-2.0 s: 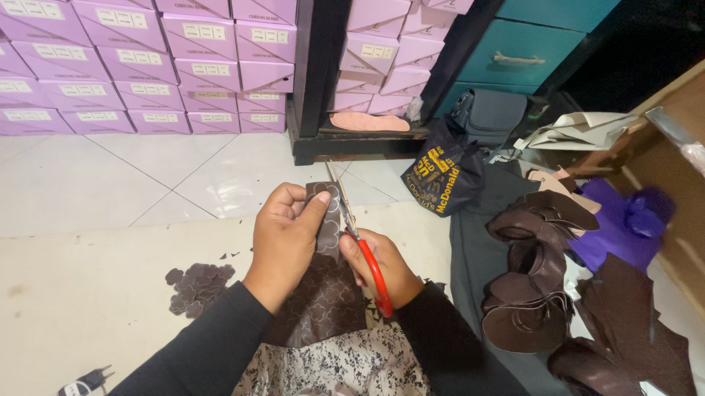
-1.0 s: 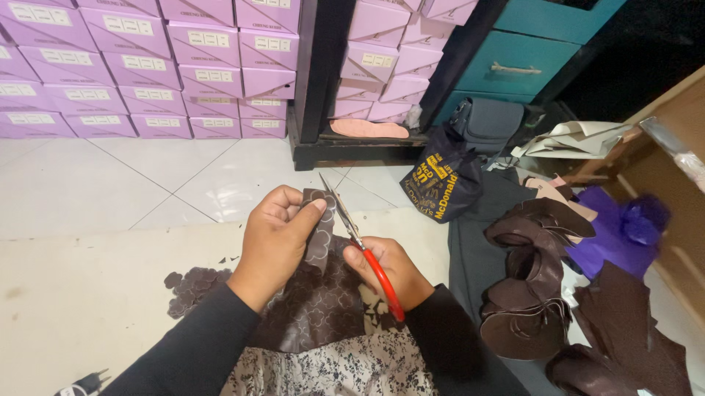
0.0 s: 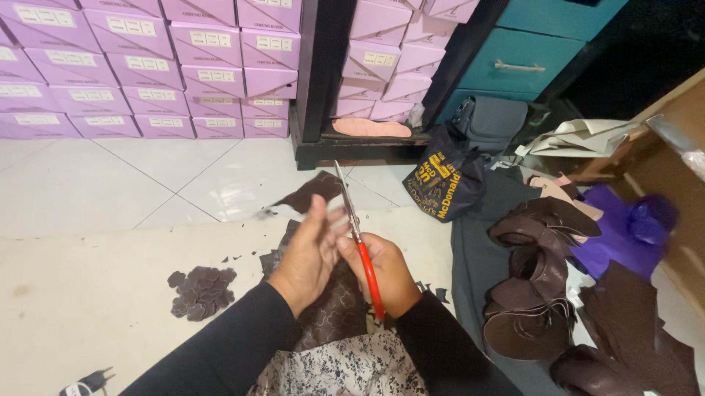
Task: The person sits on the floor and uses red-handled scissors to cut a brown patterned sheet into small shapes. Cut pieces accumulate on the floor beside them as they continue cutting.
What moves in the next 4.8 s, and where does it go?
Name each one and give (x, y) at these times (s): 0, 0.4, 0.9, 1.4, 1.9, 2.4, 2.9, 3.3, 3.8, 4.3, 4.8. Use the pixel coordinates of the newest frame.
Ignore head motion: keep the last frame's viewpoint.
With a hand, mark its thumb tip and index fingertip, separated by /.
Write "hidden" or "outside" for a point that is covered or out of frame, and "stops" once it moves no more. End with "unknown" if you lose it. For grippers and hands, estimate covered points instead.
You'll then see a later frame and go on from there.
red-handled scissors: (358, 239) (356, 240) (352, 241) (351, 243) (351, 244) (353, 244) (355, 250) stops
brown flower-patterned strip: (311, 192) (303, 197) (301, 197) (296, 198) (297, 202) (295, 201) stops
left hand: (318, 200)/(343, 208) (327, 198)/(325, 199) (325, 200)/(312, 184) (321, 195)/(304, 188) (328, 200)/(306, 186) (325, 200)/(302, 183) (318, 204)/(295, 178) (316, 206)/(297, 180) (321, 214)/(302, 185) (318, 214)/(298, 184) (320, 214)/(304, 183)
right hand: (342, 240)/(332, 249) (340, 241)/(343, 268) (339, 241)/(345, 271) (338, 243)/(343, 272) (341, 243)/(343, 272) (342, 243)/(349, 275) (344, 252)/(355, 278) (345, 255)/(353, 279) (347, 256)/(345, 276) stops

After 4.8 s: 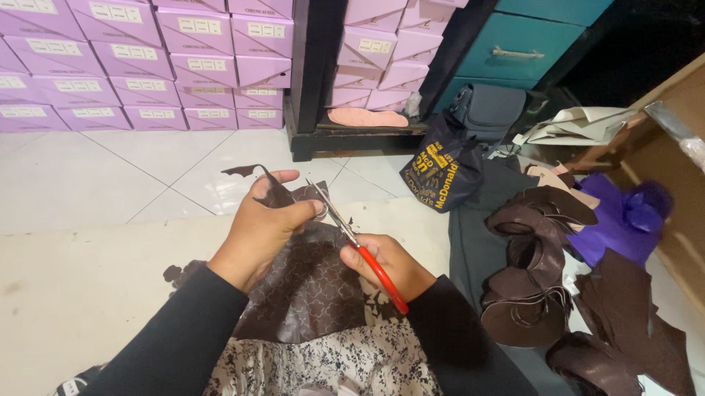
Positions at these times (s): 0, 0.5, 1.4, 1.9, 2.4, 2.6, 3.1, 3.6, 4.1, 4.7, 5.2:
brown flower-patterned strip: (286, 196) (293, 199) (295, 207) (303, 202) (284, 192) (283, 193) (285, 193) (282, 192) (284, 185) (295, 178) (296, 177)
left hand: (316, 206)/(300, 175) (321, 205)/(312, 192) (320, 199)/(311, 193) (324, 206)/(312, 191) (311, 196)/(304, 172) (310, 196)/(300, 173) (314, 196)/(302, 176) (311, 194)/(300, 175) (313, 194)/(308, 193) (316, 199)/(321, 196) (315, 198)/(320, 197)
right hand: (345, 249)/(342, 268) (342, 243)/(347, 264) (339, 236)/(342, 263) (348, 235)/(352, 259) (340, 242)/(348, 265) (338, 242)/(348, 267) (337, 240)/(347, 267) (338, 240)/(351, 268) (339, 242)/(354, 268) (341, 242)/(351, 268) (344, 244)/(354, 267)

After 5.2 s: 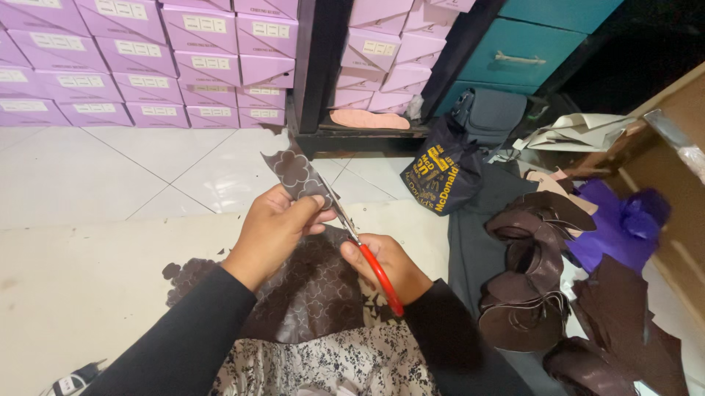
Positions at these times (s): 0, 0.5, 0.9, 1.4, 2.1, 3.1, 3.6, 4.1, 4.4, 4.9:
brown flower-patterned strip: (298, 177) (305, 173) (313, 174) (313, 180) (303, 189) (305, 196) (297, 191) (323, 172) (329, 177) (328, 171)
left hand: (317, 199)/(322, 197) (320, 201)/(330, 199) (326, 206)/(336, 206) (329, 207)/(331, 199) (331, 207)/(333, 209) (335, 201)/(342, 206) (325, 200)/(329, 205) (316, 197)/(320, 195) stops

